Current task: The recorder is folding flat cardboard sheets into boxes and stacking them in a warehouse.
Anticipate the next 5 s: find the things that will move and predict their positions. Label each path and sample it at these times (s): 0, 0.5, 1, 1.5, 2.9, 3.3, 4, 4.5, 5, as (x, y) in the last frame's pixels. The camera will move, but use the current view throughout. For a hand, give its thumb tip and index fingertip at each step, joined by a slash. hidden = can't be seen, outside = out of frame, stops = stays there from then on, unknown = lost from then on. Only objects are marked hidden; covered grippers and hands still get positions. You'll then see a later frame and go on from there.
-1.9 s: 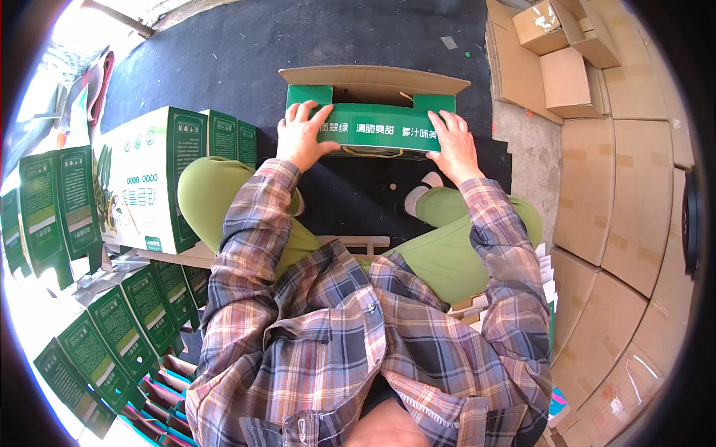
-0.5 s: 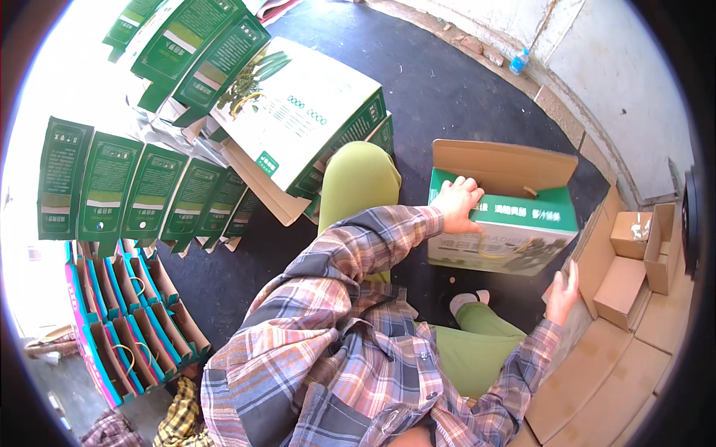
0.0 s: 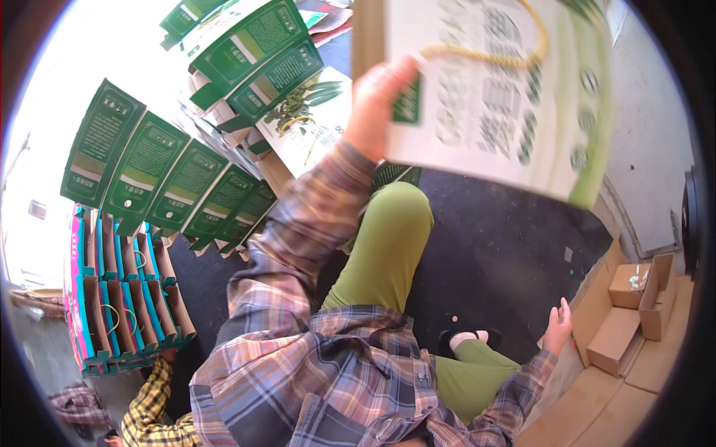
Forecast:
green and white radish gift box: (492, 89) (207, 10) (213, 18) (215, 21) hidden hidden hidden hidden hidden
left hand: (408, 60)/(418, 61) outside (155, 25)/(169, 20) (160, 26)/(170, 30) (331, 270)/(327, 267) (353, 270)/(350, 265) (238, 231)/(257, 228) (234, 223)/(252, 219) (244, 220)/(256, 223)
right hand: (556, 307)/(565, 296) (559, 299)/(564, 291) (564, 313)/(569, 308) (569, 322)/(573, 319) (567, 321)/(569, 317) (569, 319)/(571, 315) (590, 325)/(594, 320) (588, 325)/(593, 319) (581, 329)/(586, 323)

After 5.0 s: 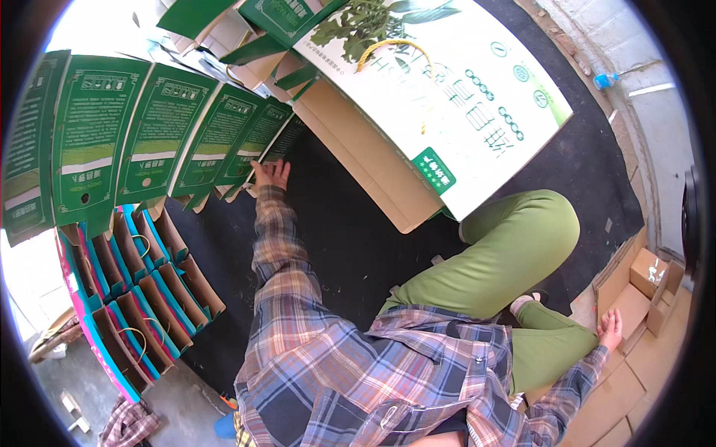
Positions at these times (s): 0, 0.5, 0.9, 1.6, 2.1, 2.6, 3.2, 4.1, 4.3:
green and white radish gift box: hidden hidden hidden hidden (515, 429) (515, 429) (482, 437) (519, 435) (559, 419)
left hand: (252, 156)/(267, 155) (392, 237)/(389, 232) (459, 191)/(457, 174) (449, 176)/(433, 157) (437, 178)/(429, 162) (524, 159)/(524, 144) (548, 242)/(552, 235) (553, 246)/(562, 239) (558, 246)/(567, 238)
right hand: (614, 314)/(616, 308) (618, 310)/(620, 303) (609, 335)/(611, 328) (551, 371)/(553, 368) (520, 366)/(520, 363) (465, 376)/(463, 374) (407, 407)/(406, 398) (459, 440)/(460, 435) (507, 445)/(511, 437)

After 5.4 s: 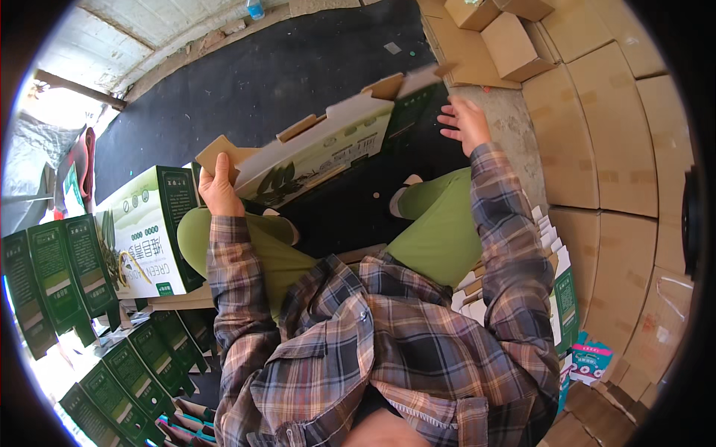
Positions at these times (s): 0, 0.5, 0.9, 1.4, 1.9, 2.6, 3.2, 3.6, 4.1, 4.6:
left hand: (221, 152)/(219, 146) (245, 178)/(240, 170) (215, 168)/(214, 154) (200, 167)/(188, 157) (258, 151)/(259, 134) (261, 168)/(258, 151) (281, 181)/(260, 150) (296, 182)/(287, 153) (301, 192)/(291, 162) (234, 140)/(249, 144)
right hand: (454, 92)/(448, 96) (404, 90)/(457, 60) (431, 102)/(453, 63) (438, 124)/(434, 89) (445, 132)/(442, 97) (412, 138)/(407, 124) (410, 135)/(404, 119) (399, 165)/(388, 128) (401, 167)/(393, 137) (419, 119)/(416, 131)

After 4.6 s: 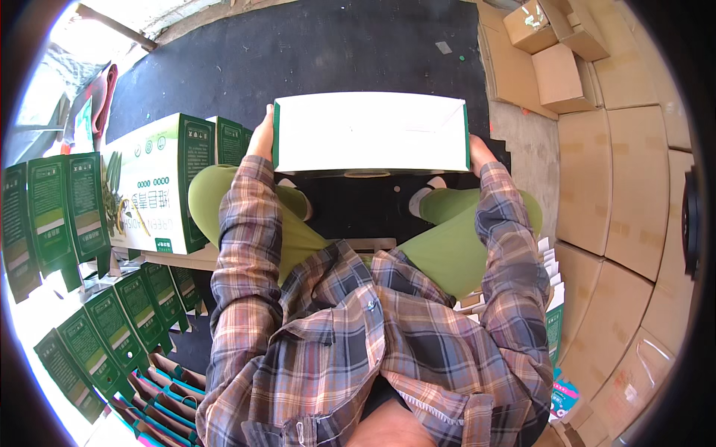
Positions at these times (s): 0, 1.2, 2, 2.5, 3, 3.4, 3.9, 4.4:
green and white radish gift box: (371, 134) (374, 125) (372, 127) (370, 125) (371, 124) (370, 125) (361, 124) (347, 122)
left hand: (261, 106)/(275, 112) (291, 123)/(286, 119) (311, 147)/(297, 114) (309, 130)/(297, 111) (332, 154)/(334, 116) (327, 157)/(334, 119) (333, 156)/(332, 114) (346, 159)/(338, 123)
right hand: (451, 122)/(444, 134) (456, 129)/(451, 130) (449, 135)/(450, 116) (444, 120)/(445, 112) (434, 157)/(431, 117) (434, 154)/(429, 119) (421, 156)/(422, 113) (441, 133)/(451, 102)

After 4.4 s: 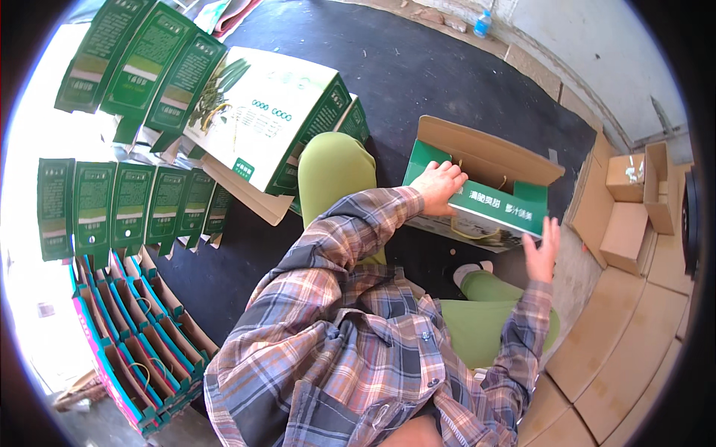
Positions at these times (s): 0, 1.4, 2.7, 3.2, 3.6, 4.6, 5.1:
green and white radish gift box: (481, 184) (246, 103) (258, 97) stops
green and white radish gift box: (532, 421) (532, 421) (532, 421) (498, 429) (506, 441) (515, 215) (472, 182)
left hand: (451, 208)/(464, 176) (187, 140)/(196, 122) (435, 182)/(448, 174) (425, 191)/(437, 183) (432, 199)/(443, 190) (423, 101)/(421, 75) (419, 111)/(416, 105)
right hand: (528, 235)/(549, 216) (555, 244)/(561, 232) (463, 384)/(460, 382) (415, 415)/(412, 409) (439, 429)/(440, 423) (586, 286)/(576, 272) (582, 235)/(574, 233)

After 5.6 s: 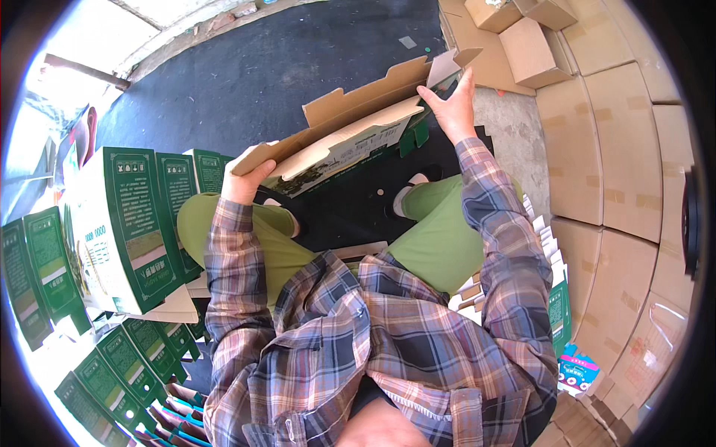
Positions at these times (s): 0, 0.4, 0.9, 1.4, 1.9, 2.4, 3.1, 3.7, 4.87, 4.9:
green and white radish gift box: (352, 129) (357, 128) (325, 119) (334, 125) (340, 136) (323, 147) (323, 142) (329, 141) (347, 109) (350, 103)
left hand: (275, 160)/(274, 141) (267, 161)/(263, 139) (224, 135)/(223, 126) (203, 144)/(166, 129) (264, 149)/(272, 131) (277, 165)/(282, 143) (282, 169)/(258, 135) (313, 181)/(299, 148) (225, 133)/(245, 130) (226, 132)/(246, 128)
right hand: (422, 86)/(473, 66) (447, 91)/(473, 64) (443, 112)/(446, 76) (433, 123)/(436, 110) (440, 129)/(442, 121) (432, 140)/(429, 106) (426, 125)/(421, 111) (404, 162)/(400, 127) (462, 92)/(444, 100) (465, 93)/(448, 100)

